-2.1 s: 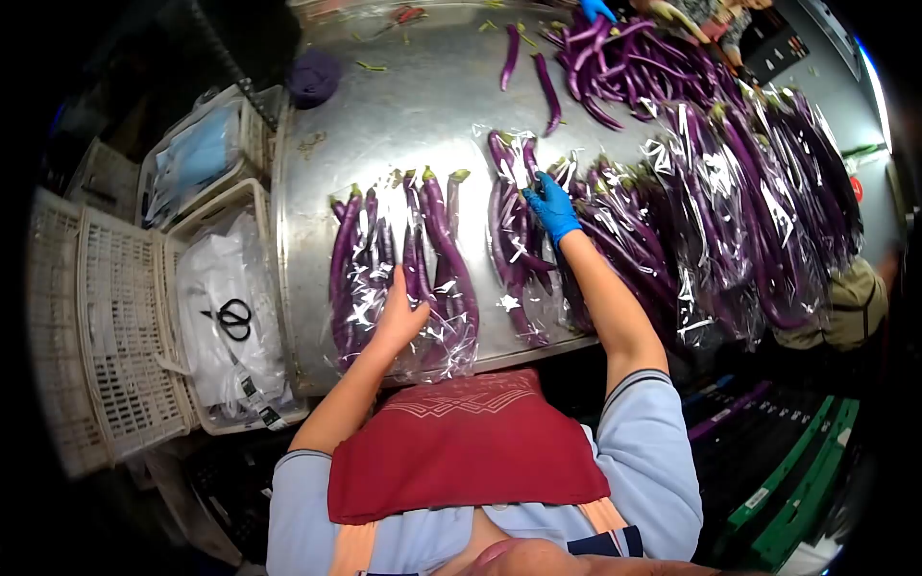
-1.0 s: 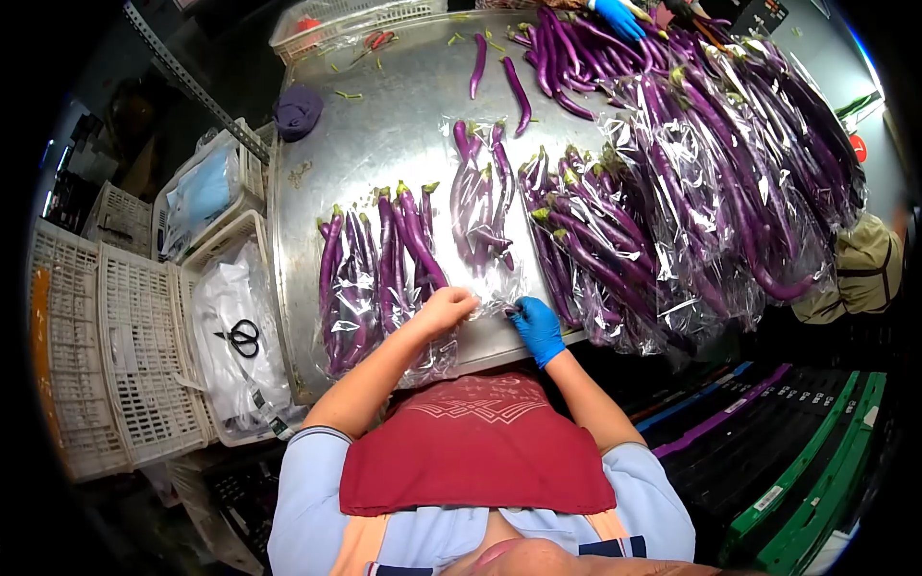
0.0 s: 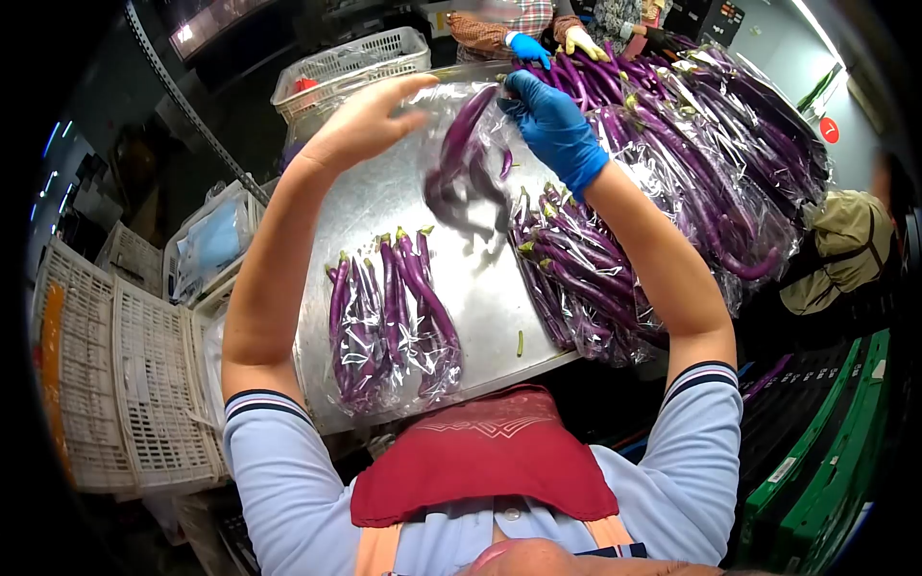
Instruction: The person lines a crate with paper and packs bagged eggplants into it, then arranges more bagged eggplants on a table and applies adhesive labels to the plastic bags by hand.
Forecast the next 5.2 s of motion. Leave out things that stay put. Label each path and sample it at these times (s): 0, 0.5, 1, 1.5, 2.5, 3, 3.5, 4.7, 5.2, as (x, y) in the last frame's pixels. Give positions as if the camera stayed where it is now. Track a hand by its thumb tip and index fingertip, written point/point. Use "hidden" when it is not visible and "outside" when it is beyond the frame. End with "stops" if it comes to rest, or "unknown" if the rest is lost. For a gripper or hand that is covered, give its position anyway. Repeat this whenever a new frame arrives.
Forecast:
clear bag of short curved eggplants: (468, 166) (476, 178) (484, 135) (483, 171) (507, 178) (550, 224) (588, 265) (534, 341) (526, 334)
left hand: (406, 117)/(424, 73) (455, 142)/(441, 110) (448, 77)/(439, 83) (447, 101)/(448, 99) (439, 152)/(446, 144) (505, 255)/(508, 239) (510, 272)/(513, 271) (515, 321)/(514, 315) (510, 323)/(512, 318)
right hand: (509, 96)/(509, 87) (485, 98)/(487, 89) (503, 66)/(505, 56) (516, 68)/(524, 59) (516, 101)/(516, 99) (575, 198)/(579, 181) (666, 248)/(672, 233) (560, 367)/(561, 369) (514, 332)/(521, 332)

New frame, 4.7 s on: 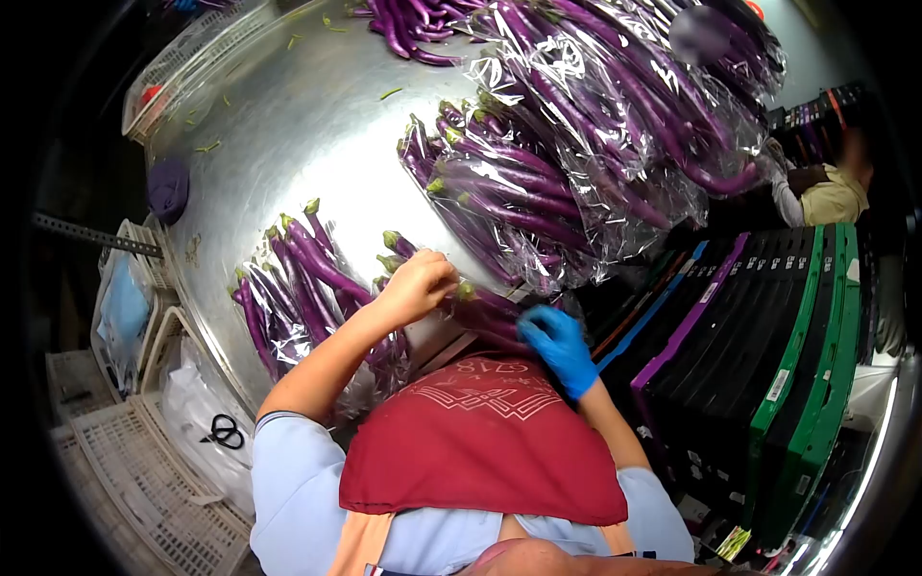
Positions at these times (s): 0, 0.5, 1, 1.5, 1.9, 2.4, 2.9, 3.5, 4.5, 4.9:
clear bag of short curved eggplants: (483, 305) (472, 299) (469, 296) (470, 302) (475, 300) (435, 270) (414, 288) (434, 280) (438, 275) (436, 213)
left hand: (452, 288)/(449, 283) (447, 290)/(447, 285) (446, 291)/(436, 279) (457, 299)/(441, 281) (449, 296)/(444, 292) (417, 284)/(417, 276) (389, 285)/(385, 280) (393, 264)/(398, 255) (386, 252)/(381, 248) (339, 227)/(340, 227)
right hand: (522, 326)/(522, 327) (455, 300)/(463, 295) (469, 288)/(479, 272) (472, 292)/(481, 277) (486, 284)/(491, 283) (467, 274)/(472, 271) (447, 274)/(448, 273) (481, 311)/(477, 292) (530, 335)/(535, 317) (472, 162)/(495, 50)

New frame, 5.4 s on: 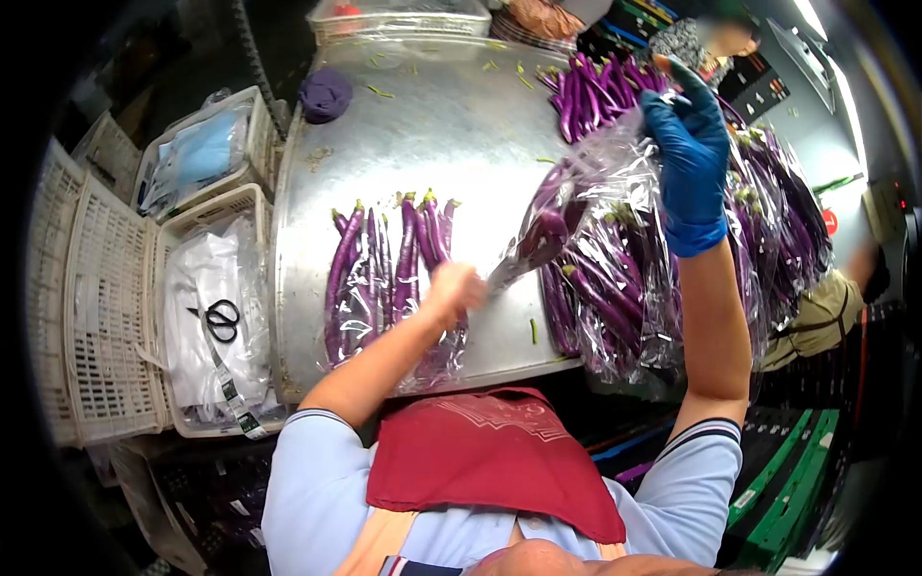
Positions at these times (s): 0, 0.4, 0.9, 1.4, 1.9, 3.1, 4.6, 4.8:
clear bag of short curved eggplants: (569, 202) (524, 282) (507, 291) stops
long white strip of labels: (229, 389) (229, 389) (229, 389) (229, 389) (186, 325) (262, 432) (370, 468) (331, 526)
left hand: (476, 258)/(482, 269) (487, 226)/(494, 227) (512, 296)/(513, 262) (286, 309)/(285, 300) (196, 327)/(183, 330) (293, 436)/(270, 419) (320, 475)/(307, 469) (335, 488)/(305, 468)
right hand: (655, 103)/(668, 65) (589, 367)/(603, 346) (564, 340)/(567, 325) (485, 288)/(485, 250) (442, 268)/(436, 258) (238, 406)/(239, 422) (324, 444)/(285, 433) (306, 471)/(280, 456)

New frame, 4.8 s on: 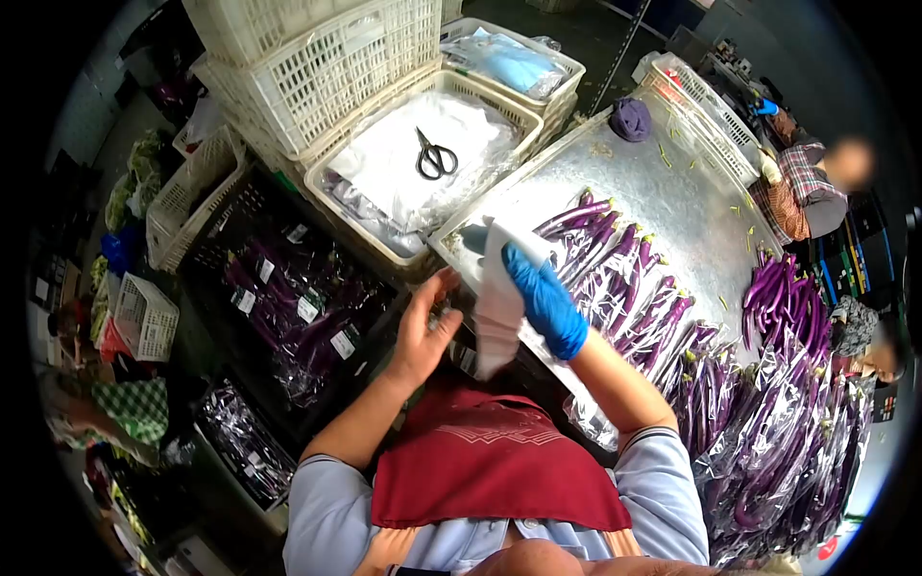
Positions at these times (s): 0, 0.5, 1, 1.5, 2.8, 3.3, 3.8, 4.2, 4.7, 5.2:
long white strip of labels: (500, 295) (518, 271) (453, 186) (446, 358) (465, 369) (477, 363) (510, 322) (508, 332) (488, 308) (519, 305)
green and white adhesive label: hidden hidden hidden hidden hidden hidden (606, 220) (576, 226) stops
left hand: (457, 309)/(448, 275) (464, 295)/(466, 290) (427, 290)/(442, 274) (431, 371)/(445, 377) (453, 373)/(462, 375) (482, 364)/(484, 368) (494, 331)/(502, 334) (494, 336)/(499, 337) (472, 315)/(488, 303) (530, 295)/(550, 282)
right hand: (516, 252)/(496, 229) (579, 253)/(531, 237) (393, 268)/(421, 220) (467, 341)/(450, 338) (500, 362)/(509, 355) (499, 359)/(497, 352) (631, 212)/(629, 212) (573, 236)/(575, 230) (527, 289)/(511, 316) (600, 224)/(591, 236)

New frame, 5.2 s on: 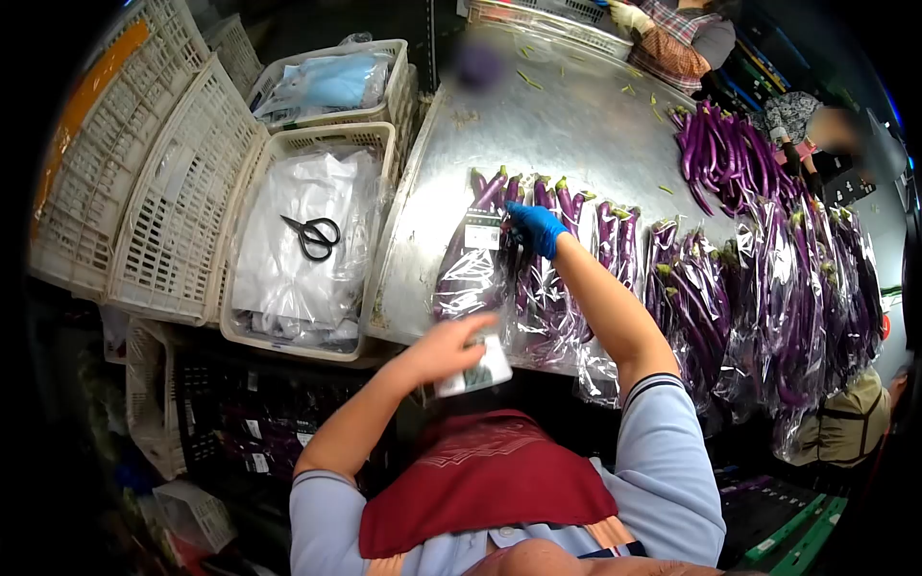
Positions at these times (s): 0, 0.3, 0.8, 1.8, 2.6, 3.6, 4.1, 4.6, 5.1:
long white strip of labels: (475, 364) (480, 324) (485, 328) (440, 407) (496, 379) (486, 364) (458, 410) (460, 433) (498, 417)
green and white adhesive label: hidden hidden hidden hidden (563, 279) (553, 240) stops
left hand: (480, 349)/(490, 318) (479, 279)/(475, 236) (487, 293)/(484, 255) (441, 411)/(446, 404) (488, 407)/(492, 406) (485, 405)/(491, 395) (452, 421)/(454, 425) (468, 445)/(471, 445) (499, 424)/(505, 424)
right hand: (505, 207)/(503, 223) (498, 205)/(498, 214) (481, 197)/(478, 200) (451, 396)/(449, 385) (590, 264)/(584, 264) (501, 339)/(494, 341) (483, 398)/(476, 383) (478, 445)/(474, 435) (524, 396)/(517, 395)

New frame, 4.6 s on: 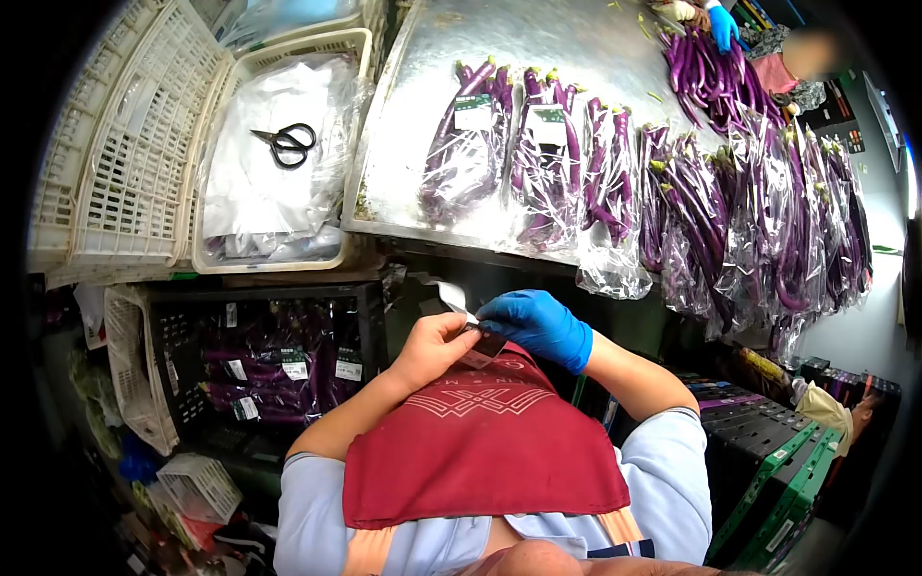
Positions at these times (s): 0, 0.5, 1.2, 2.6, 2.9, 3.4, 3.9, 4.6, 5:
clear bag of short curved eggplants: (611, 190) (611, 190) (611, 190) (582, 169) (572, 144) stops
clear bag of purple eggplants: (467, 144) (467, 144) (467, 144) (470, 133) (438, 131) stops
clear bag of purple eggplants: (546, 158) (546, 158) (546, 158) (531, 145) (534, 126) (534, 126) (534, 126) (534, 126) hidden
long white strip of labels: (468, 320) (507, 300) (550, 270) (508, 208) (597, 219) (628, 217) (680, 245) (650, 180) (379, 308)
green and white adhesive label: (473, 112) (473, 112) (473, 112) (472, 113) (445, 106) stops
green and white adhesive label: (547, 125) (547, 125) (547, 125) (539, 116) (518, 101) (518, 101) (518, 101) (518, 101) hidden
green and white adhesive label: hidden (526, 288) (632, 137) (594, 131) (568, 111) stops
clear bag of long eggplants: (789, 230) (789, 230) (789, 230) (789, 230) (789, 230) (789, 230) (778, 218) (690, 173) (544, 124)
left hand: (477, 335)/(480, 335) (509, 307)/(514, 309) (543, 277)/(545, 274) (506, 253)/(507, 242) (593, 242)/(594, 234) (621, 236)/(624, 231) (678, 248)/(676, 248) (650, 192)/(653, 193) (214, 420)/(298, 472)
right hand: (491, 330)/(485, 318) (534, 275)/(526, 276) (632, 156)/(635, 152) (589, 173)/(592, 157) (708, 164)/(711, 142) (825, 233)/(833, 236) (797, 216)/(820, 221) (702, 126)/(704, 120) (548, 48)/(529, 55)

